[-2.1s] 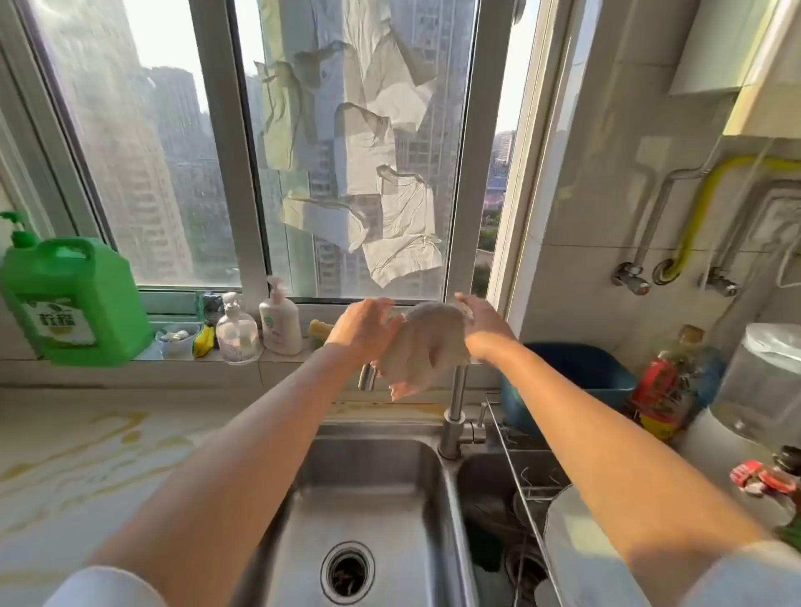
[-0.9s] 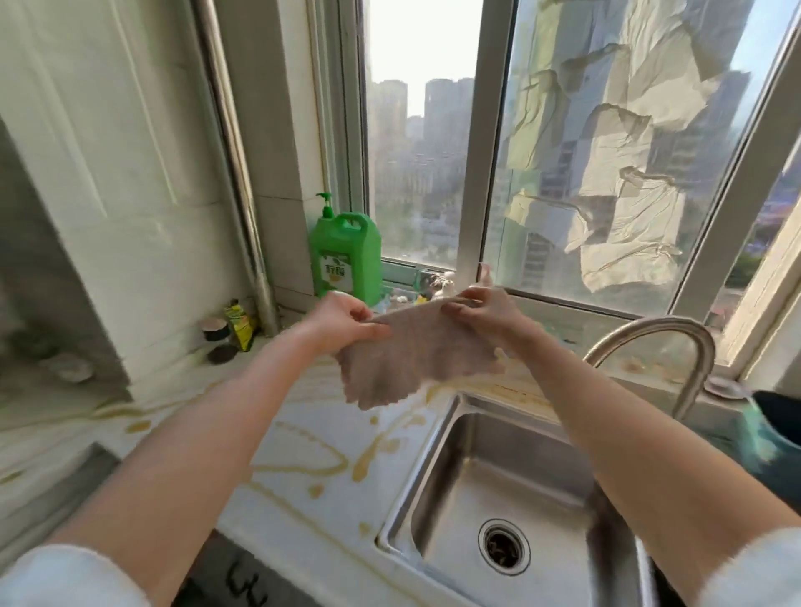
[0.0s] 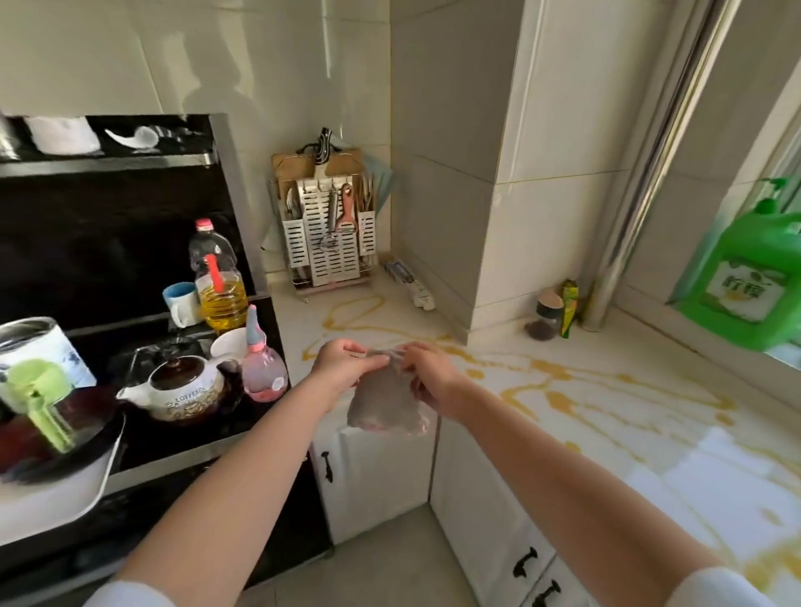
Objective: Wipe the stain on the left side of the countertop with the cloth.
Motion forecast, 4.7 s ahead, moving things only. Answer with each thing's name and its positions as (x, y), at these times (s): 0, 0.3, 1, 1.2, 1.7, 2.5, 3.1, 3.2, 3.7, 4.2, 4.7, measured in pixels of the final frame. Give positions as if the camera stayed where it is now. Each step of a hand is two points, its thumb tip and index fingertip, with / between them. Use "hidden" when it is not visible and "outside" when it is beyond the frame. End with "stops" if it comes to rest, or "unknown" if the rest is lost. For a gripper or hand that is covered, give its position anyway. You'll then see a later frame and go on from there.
gray cleaning cloth: (387, 398) (374, 344) (435, 322) (427, 346) (361, 358) (358, 344) (372, 326) (346, 330) (344, 328) (360, 313) (380, 300)
left hand: (389, 360)/(370, 357) (366, 310)/(365, 326) (333, 361)/(338, 365) (318, 364)/(322, 374) (304, 371)/(308, 384) (303, 370)/(311, 378) (300, 361)/(307, 375) (299, 363)/(305, 376) (304, 363)/(311, 369) (309, 335)/(311, 342) (308, 341)/(311, 347)
right hand: (403, 362)/(392, 358) (380, 313)/(369, 329) (426, 324)/(425, 331) (416, 348)/(418, 343) (344, 359)/(340, 358) (340, 352)/(337, 339) (354, 331)/(352, 320) (330, 338)/(324, 327) (333, 340)/(324, 331) (344, 318)/(342, 308) (366, 305)/(364, 295)

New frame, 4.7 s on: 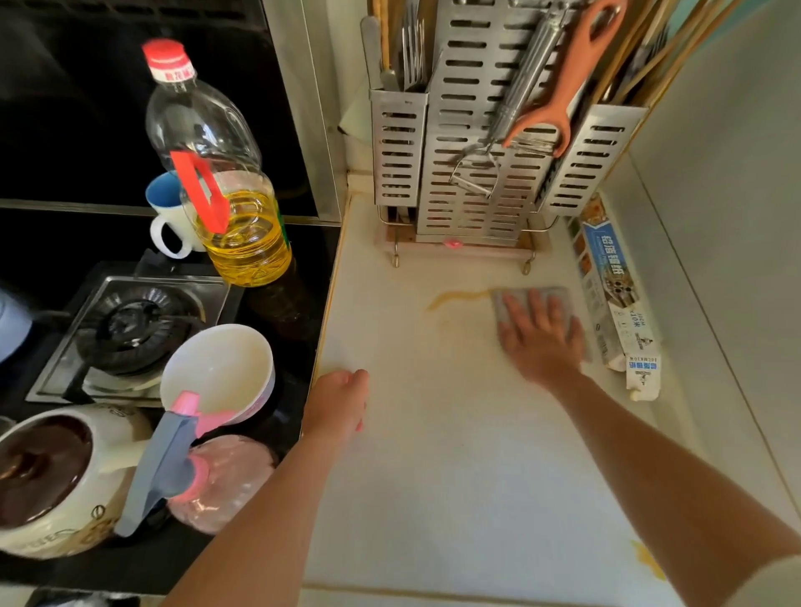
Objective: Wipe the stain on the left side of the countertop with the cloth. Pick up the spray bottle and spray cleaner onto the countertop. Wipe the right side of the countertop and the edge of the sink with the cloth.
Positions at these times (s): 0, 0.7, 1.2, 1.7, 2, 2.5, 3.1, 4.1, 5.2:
gray cleaning cloth: (538, 323) (445, 392) (573, 473) (638, 540) (464, 520) (431, 528) (434, 527) (540, 539) (555, 420)
pink spray bottle: (210, 476) (210, 476) (210, 476) (210, 476) (210, 476) (210, 476) (253, 503) (312, 534) (317, 429)
left hand: (362, 377)/(361, 400) (360, 375)/(364, 404) (393, 447)/(389, 478) (390, 458)/(392, 485) (382, 473)/(388, 499) (191, 535)/(140, 509) (281, 455)/(277, 428) (383, 424)/(356, 483) (345, 316)/(341, 372)
right hand: (504, 322)/(509, 291) (417, 423)/(402, 386) (527, 455)/(548, 419) (585, 524)/(606, 481) (417, 527)/(426, 470) (392, 555)/(390, 491) (391, 551)/(393, 491) (489, 532)/(508, 478) (511, 405)/(532, 375)

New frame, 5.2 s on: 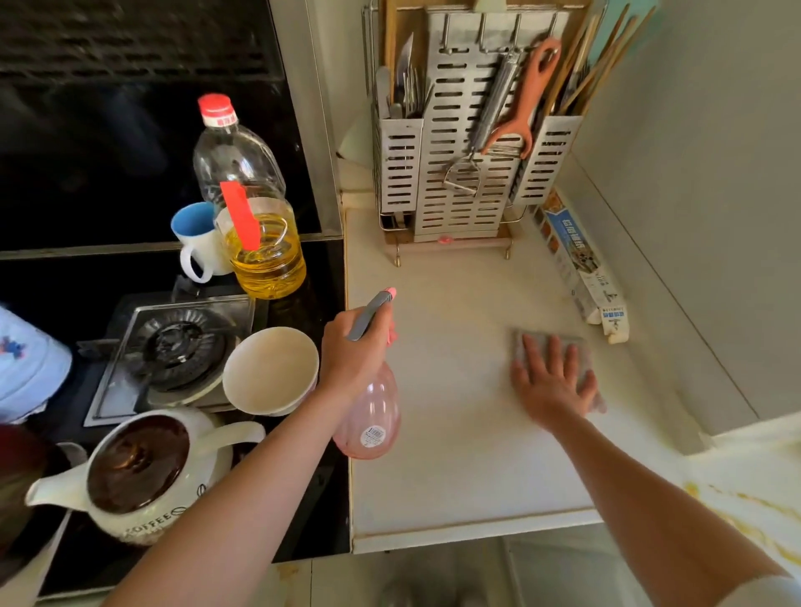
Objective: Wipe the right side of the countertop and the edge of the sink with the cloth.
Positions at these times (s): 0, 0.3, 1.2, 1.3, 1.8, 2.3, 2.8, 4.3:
gray cleaning cloth: (554, 368) (419, 352) (416, 311) (449, 293) (404, 332) (613, 393) (531, 419) (779, 534)
pink spray bottle: (368, 400) (364, 374) (364, 346) (362, 345) (356, 355) (401, 376) (415, 387) (700, 507)
left hand: (385, 298)/(389, 343) (374, 278)/(385, 315) (368, 253)/(380, 283) (364, 255)/(378, 280) (356, 257)/(377, 272) (438, 288)/(432, 326) (465, 307)/(461, 343) outside/(798, 481)
right hand: (518, 362)/(529, 337) (387, 381)/(382, 343) (403, 338)/(382, 319) (432, 311)/(419, 289) (381, 365)/(365, 338) (578, 385)/(594, 362) (498, 432)/(498, 392) (736, 543)/(713, 490)

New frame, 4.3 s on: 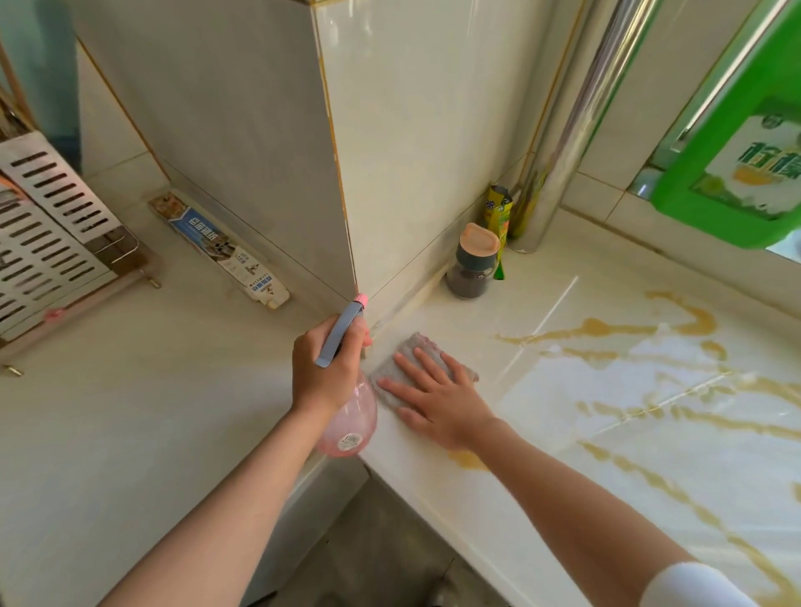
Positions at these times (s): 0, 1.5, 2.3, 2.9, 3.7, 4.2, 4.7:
gray cleaning cloth: (422, 373) (547, 488) outside outside outside (735, 578) (608, 495)
pink spray bottle: (347, 405) (347, 416) (480, 454) (539, 499) (629, 603) (589, 550) (578, 543)
left hand: (355, 316)/(367, 345) (392, 333)/(390, 357) (546, 382)/(531, 402) (667, 461)/(612, 469) (718, 492)/(677, 531) (643, 441)/(640, 492) (640, 439)/(631, 487)
right hand: (398, 403)/(381, 373) (504, 478)/(518, 438) (741, 581)/(785, 571) (625, 601)/(647, 555) outside (688, 585)/(681, 528) (556, 505)/(549, 459)

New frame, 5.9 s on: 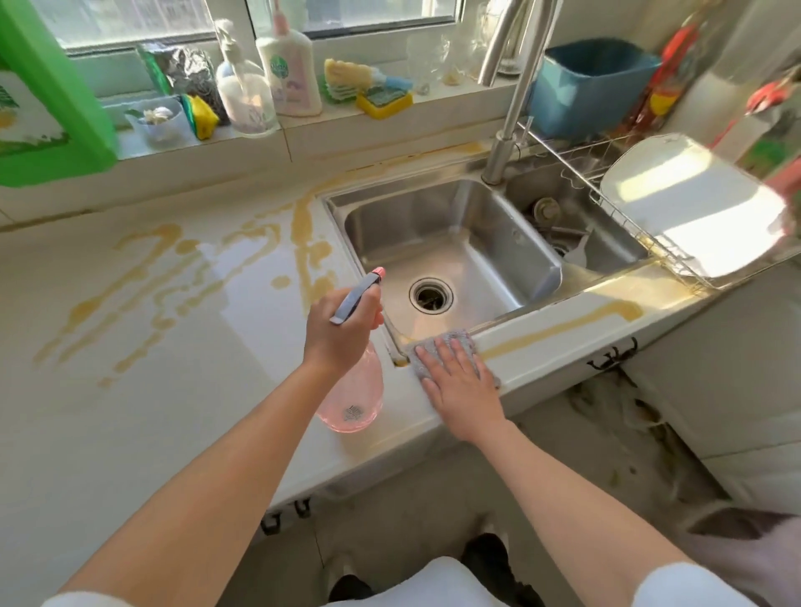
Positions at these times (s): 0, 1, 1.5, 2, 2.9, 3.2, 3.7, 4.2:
gray cleaning cloth: (452, 364) (654, 291) (504, 332) (650, 286) (538, 317) (613, 301) (454, 353) (464, 366)
pink spray bottle: (350, 379) (494, 365) (460, 353) (457, 358) (441, 361) (444, 364) (441, 371) (404, 388)
left hand: (371, 286)/(380, 319) (543, 305)/(515, 328) (482, 270)/(484, 301) (481, 270)/(483, 302) (446, 274)/(456, 308) (450, 278)/(461, 310) (439, 284)/(447, 314) (402, 294)/(401, 324)
right hand: (426, 373)/(422, 340) (643, 292)/(637, 276) (494, 353)/(472, 326) (644, 305)/(640, 303) (555, 328)/(528, 303) (598, 316)/(596, 288) (455, 381)/(428, 352) (475, 374)/(443, 341)

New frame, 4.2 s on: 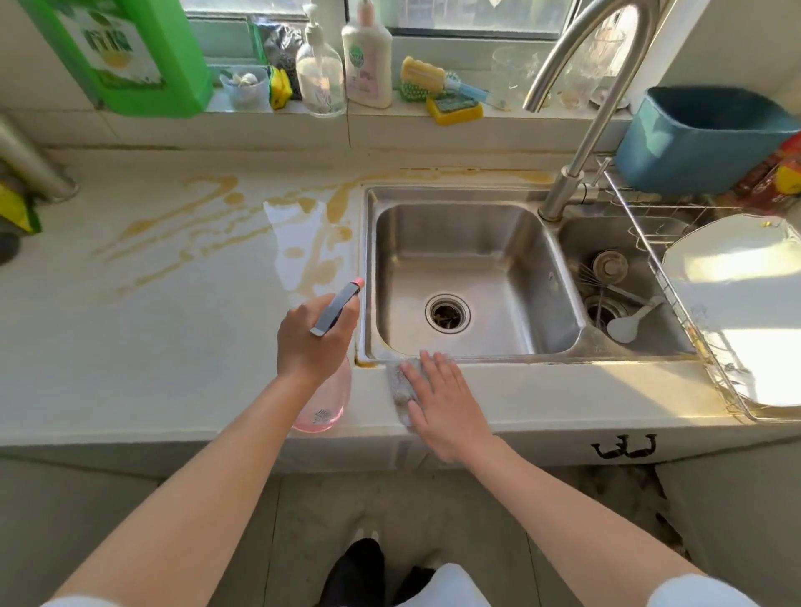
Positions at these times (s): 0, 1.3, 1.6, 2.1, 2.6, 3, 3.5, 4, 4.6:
gray cleaning cloth: (411, 388) (309, 313) (299, 321) (301, 246) (337, 232) (248, 265) (281, 256) (96, 293) (74, 292)
pink spray bottle: (322, 383) (200, 305) (214, 291) (188, 269) (180, 264) (180, 268) (63, 306) outside outside
left hand: (348, 293)/(350, 323) (259, 242)/(230, 259) (272, 227)/(238, 245) (196, 193)/(204, 223) (185, 191)/(196, 216) (184, 198)/(197, 223) (31, 233)/(60, 252) outside outside
right hand: (413, 399)/(405, 356) (298, 327)/(305, 310) (293, 349)/(291, 326) (285, 252)/(290, 229) (327, 235)/(331, 214) (230, 284)/(223, 267) (263, 268)/(270, 247) (89, 312)/(85, 296) (58, 319)/(60, 303)

